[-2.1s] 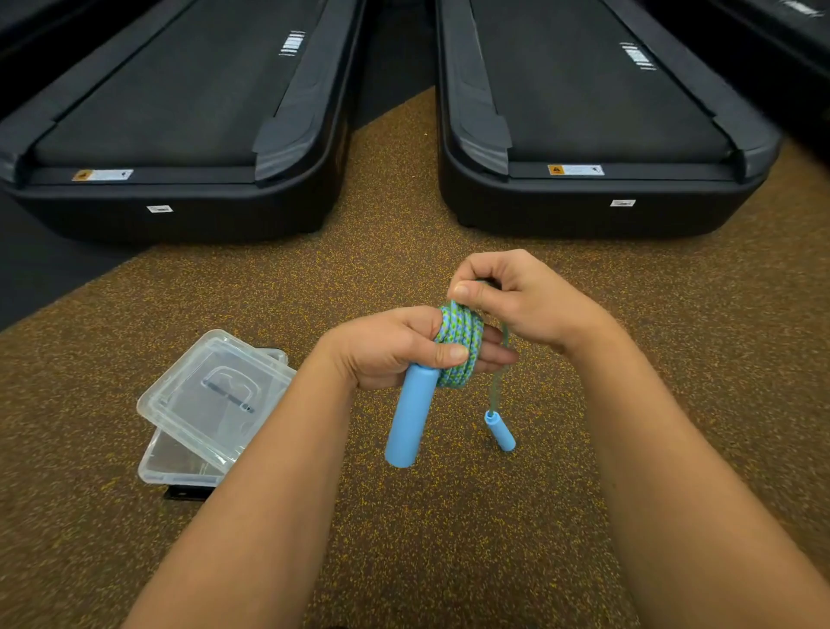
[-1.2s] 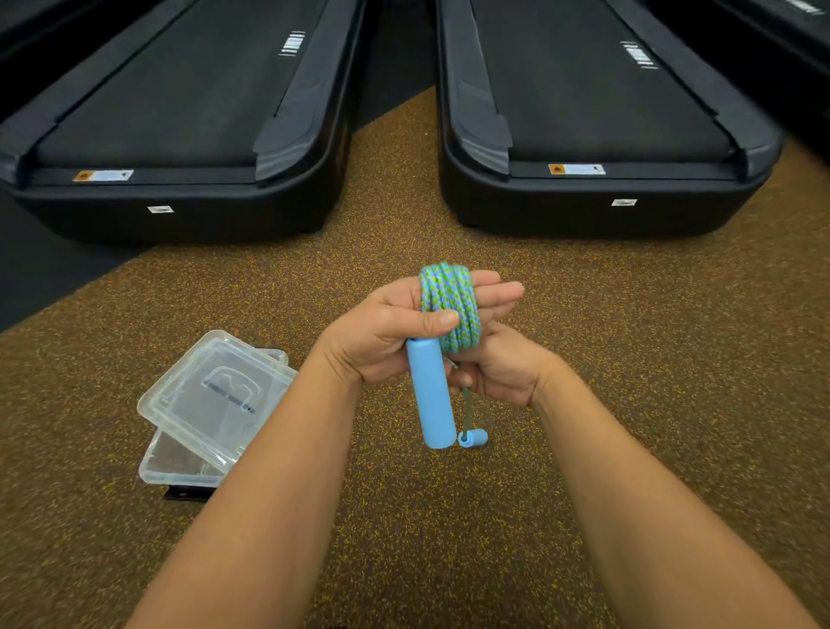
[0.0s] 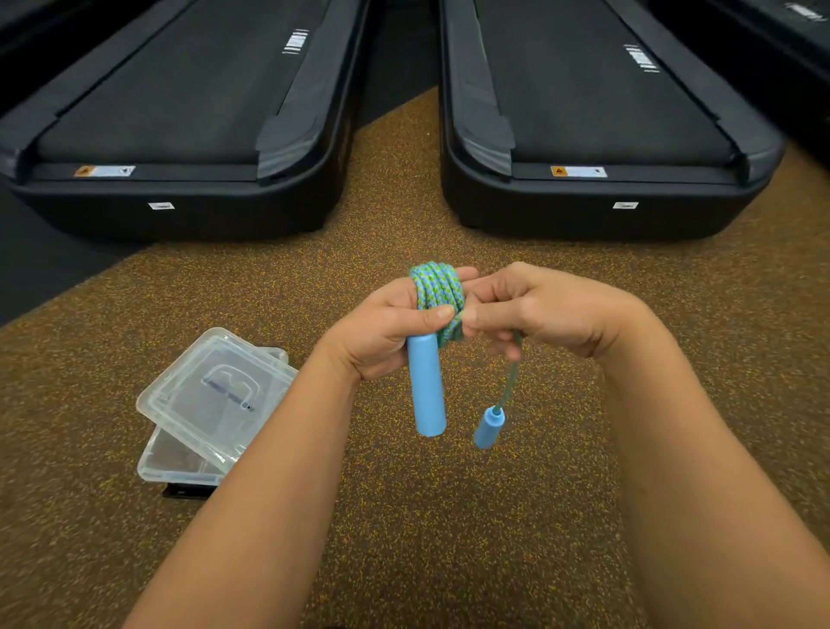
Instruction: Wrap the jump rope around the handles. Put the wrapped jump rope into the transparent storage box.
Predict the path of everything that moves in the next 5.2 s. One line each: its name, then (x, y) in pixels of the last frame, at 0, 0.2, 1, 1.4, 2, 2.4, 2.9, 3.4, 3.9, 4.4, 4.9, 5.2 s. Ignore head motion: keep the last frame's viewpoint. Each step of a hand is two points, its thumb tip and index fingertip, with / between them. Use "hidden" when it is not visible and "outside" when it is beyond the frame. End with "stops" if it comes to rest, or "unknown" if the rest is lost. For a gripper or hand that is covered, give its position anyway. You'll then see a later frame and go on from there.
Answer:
green jump rope with blue handles: (434, 324) (441, 332) (460, 354) (460, 351) (442, 323) (440, 321) (432, 313) (442, 339) (443, 347) (435, 346) (426, 337) (429, 345)
left hand: (465, 315)/(476, 283) (463, 328)/(491, 313) (490, 354)/(519, 345) (491, 356)/(527, 346) (467, 307)/(487, 279) (458, 308)/(480, 276) (454, 321)/(475, 294) (466, 350)/(470, 351) (462, 354)/(485, 349) (454, 338)/(482, 346) (447, 320)/(470, 331) (449, 328)/(476, 342)
right hand: (455, 326)/(473, 339) (465, 324)/(480, 334) (457, 286)/(461, 297) (462, 288)/(458, 308) (439, 355)/(431, 363) (453, 364)/(454, 378) (457, 354)/(467, 357) (465, 340)/(460, 315) (463, 333)/(445, 307) (454, 311)/(428, 281) (442, 299)/(439, 285) (438, 312)/(410, 305)

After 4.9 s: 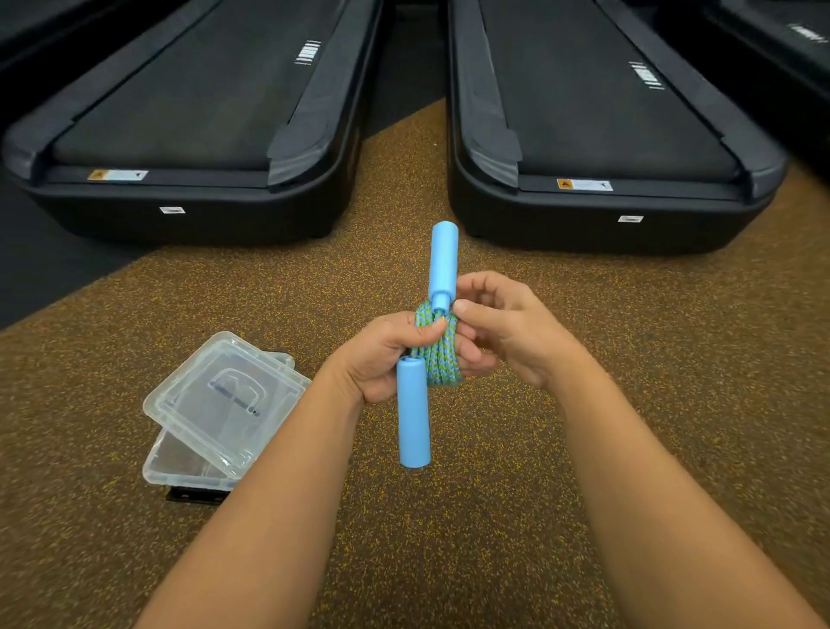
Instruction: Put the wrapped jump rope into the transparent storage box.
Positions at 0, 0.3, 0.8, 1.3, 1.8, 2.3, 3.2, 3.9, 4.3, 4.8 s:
green jump rope with blue handles: (437, 346) (440, 355) (443, 363) (444, 369) (440, 354) (448, 351) (451, 330) (448, 324) (449, 322) (452, 329)
left hand: (459, 330)/(481, 341) (461, 338)/(487, 353) (470, 353)/(490, 369) (470, 362)/(489, 375) (469, 349)/(483, 357) (470, 348)/(487, 360) (476, 326)/(482, 323) (468, 315)/(458, 297) (461, 313)/(458, 303) (457, 322)/(466, 313)
right hand: (453, 309)/(450, 295) (449, 322)/(421, 314) (451, 330)/(421, 320) (457, 340)/(429, 333) (454, 324)/(429, 314) (451, 315)/(437, 315) (462, 293)/(448, 291) (459, 288)/(447, 282) (454, 292)/(444, 267) (450, 298)/(444, 281)

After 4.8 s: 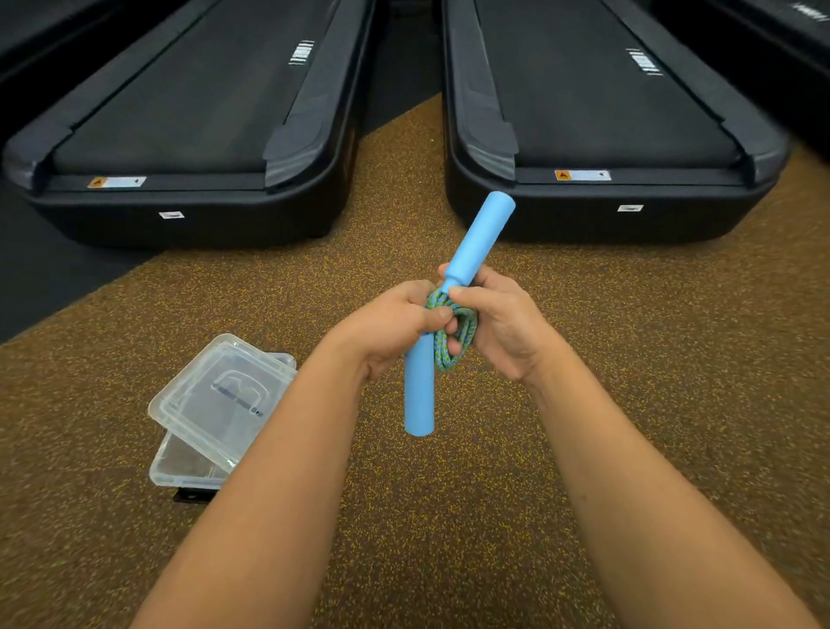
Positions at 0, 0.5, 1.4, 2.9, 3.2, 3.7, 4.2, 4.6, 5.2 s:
green jump rope with blue handles: (447, 324) (433, 313) (426, 307) (443, 304) (448, 302) (444, 303) (401, 310) (341, 318) (262, 315)
left hand: (452, 316)/(461, 307) (431, 304)/(440, 298) (418, 291)/(431, 269) (426, 261)/(451, 268) (433, 263)/(447, 269) (426, 272)/(434, 272) (382, 281)/(387, 281) (321, 289)/(326, 287) (229, 296)/(238, 291)
right hand: (443, 293)/(437, 277) (454, 287)/(457, 256) (428, 299)/(417, 252) (413, 313)/(451, 251) (426, 315)/(451, 255) (423, 309)/(444, 254) (374, 319)/(406, 259) (310, 325)/(347, 268) (232, 323)/(260, 275)

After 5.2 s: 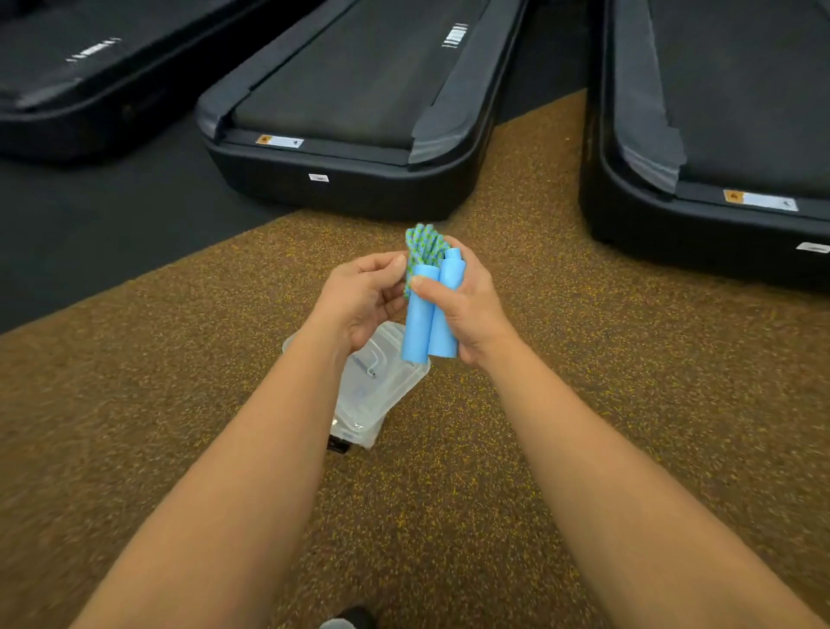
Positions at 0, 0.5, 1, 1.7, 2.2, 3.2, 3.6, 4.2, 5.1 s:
green jump rope with blue handles: (431, 285) (409, 306) (404, 311) (384, 324) (357, 343) (345, 378) stops
clear plastic lid with black handle: (367, 370) (367, 370) (353, 356) (315, 338) (267, 305) (273, 300) (278, 300) stops
left hand: (406, 262)/(413, 258) (342, 355)/(339, 350) (341, 375)/(307, 385) (295, 358)/(290, 348) (246, 333)/(234, 320) (255, 328)/(246, 319) (260, 328)/(250, 320) (259, 329)/(250, 321) (266, 325)/(257, 318)
right hand: (409, 288)/(432, 247) (392, 310)/(417, 274) (390, 317)/(411, 286) (377, 325)/(401, 300) (349, 347)/(379, 319) (330, 385)/(362, 375) (333, 379)/(367, 377) (335, 386)/(377, 379) (332, 389)/(363, 381)

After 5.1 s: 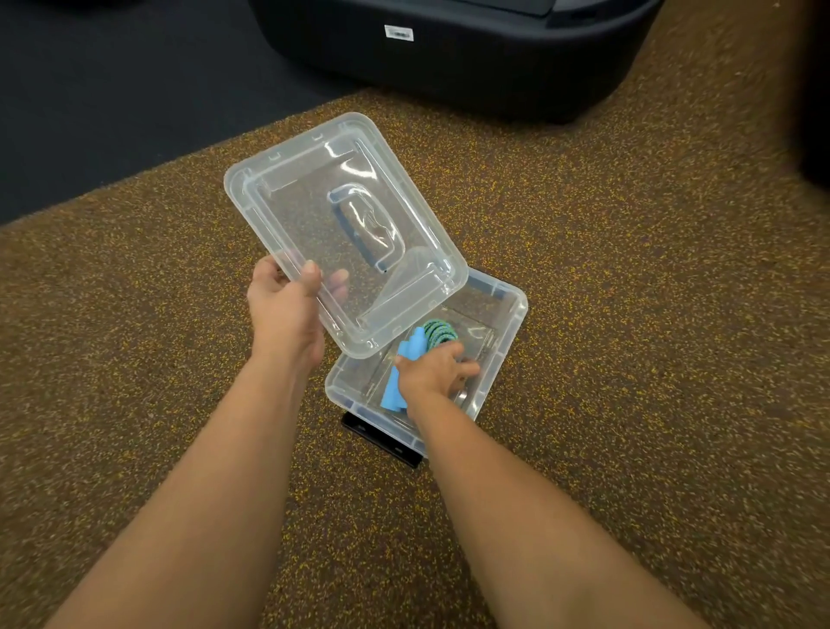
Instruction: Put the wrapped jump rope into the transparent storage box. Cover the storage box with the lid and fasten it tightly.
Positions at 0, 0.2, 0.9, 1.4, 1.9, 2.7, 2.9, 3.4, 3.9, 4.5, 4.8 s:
clear plastic lid with black handle: (346, 233) (346, 230) (358, 232) (378, 248) (391, 259) (454, 223) (465, 231) (447, 258) (442, 285) (436, 338) (432, 338)
left hand: (316, 270)/(303, 256) (316, 267)/(301, 252) (327, 267)/(311, 251) (342, 273)/(326, 256) (354, 269)/(343, 258) (340, 215)/(311, 200) (343, 224)/(283, 200) (343, 272)/(331, 236) (354, 325)/(291, 244) (340, 342)/(330, 342) (337, 352)/(332, 343)
right hand: (396, 360)/(439, 353) (413, 362)/(441, 356) (405, 371)/(445, 347) (411, 386)/(455, 350) (449, 347)/(463, 286) (534, 280)/(548, 281) (564, 282)/(578, 262) (550, 285)/(572, 242) (551, 299)/(558, 265) (533, 303)/(546, 298) (519, 310)/(558, 270)

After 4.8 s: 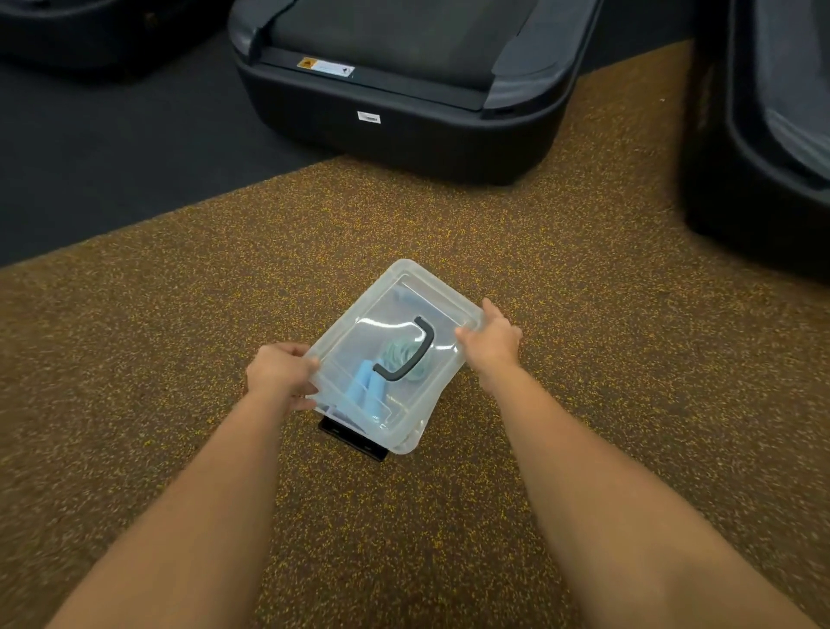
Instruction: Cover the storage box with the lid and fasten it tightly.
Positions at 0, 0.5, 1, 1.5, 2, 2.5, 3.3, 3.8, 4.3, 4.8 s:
left hand: (317, 364)/(312, 358) (323, 379)/(309, 385) (324, 385)/(308, 394) (329, 390)/(336, 395) (329, 391)/(329, 403) (326, 388)/(323, 399) (325, 390)/(317, 396) (344, 413)/(342, 385) stops
right hand: (462, 327)/(491, 297) (453, 326)/(478, 305) (453, 334)/(467, 317) (444, 329)/(459, 319) (445, 326)/(459, 309) (449, 326)/(455, 293) (450, 319)/(447, 291) (452, 315)/(447, 288) stops

